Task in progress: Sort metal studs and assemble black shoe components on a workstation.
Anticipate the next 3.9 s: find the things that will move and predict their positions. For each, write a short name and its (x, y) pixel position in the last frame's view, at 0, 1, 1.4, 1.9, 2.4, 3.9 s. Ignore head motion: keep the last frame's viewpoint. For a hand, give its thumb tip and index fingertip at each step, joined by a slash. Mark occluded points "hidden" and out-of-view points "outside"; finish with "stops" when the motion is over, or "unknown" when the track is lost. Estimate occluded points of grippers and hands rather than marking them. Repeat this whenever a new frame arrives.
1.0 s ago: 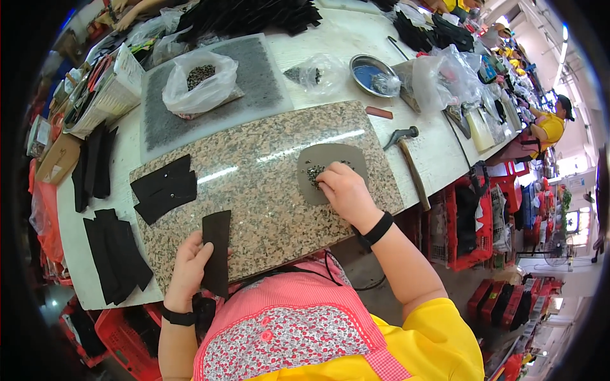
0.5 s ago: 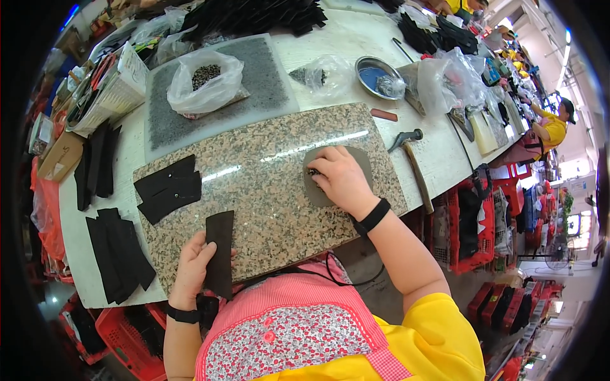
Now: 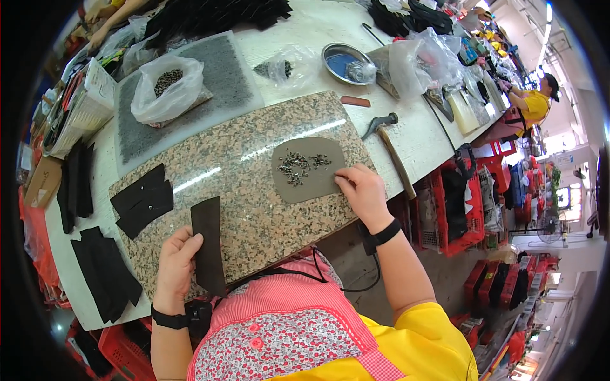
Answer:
black leather shoe piece: (208, 246) (217, 240) (217, 246) (223, 246) (182, 236) (188, 253)
small metal stud: hidden (243, 229) (218, 242) hidden hidden hidden
left hand: (199, 237)/(205, 232) (214, 246)/(209, 227) (214, 256)/(208, 237) (221, 258)/(219, 236) (184, 252)/(177, 239) (213, 277)/(207, 255)
right hand: (341, 179)/(342, 175) (249, 236)/(246, 227) (227, 246)/(221, 239) (227, 249)/(228, 231) (292, 229)/(290, 220) (214, 244)/(209, 240)

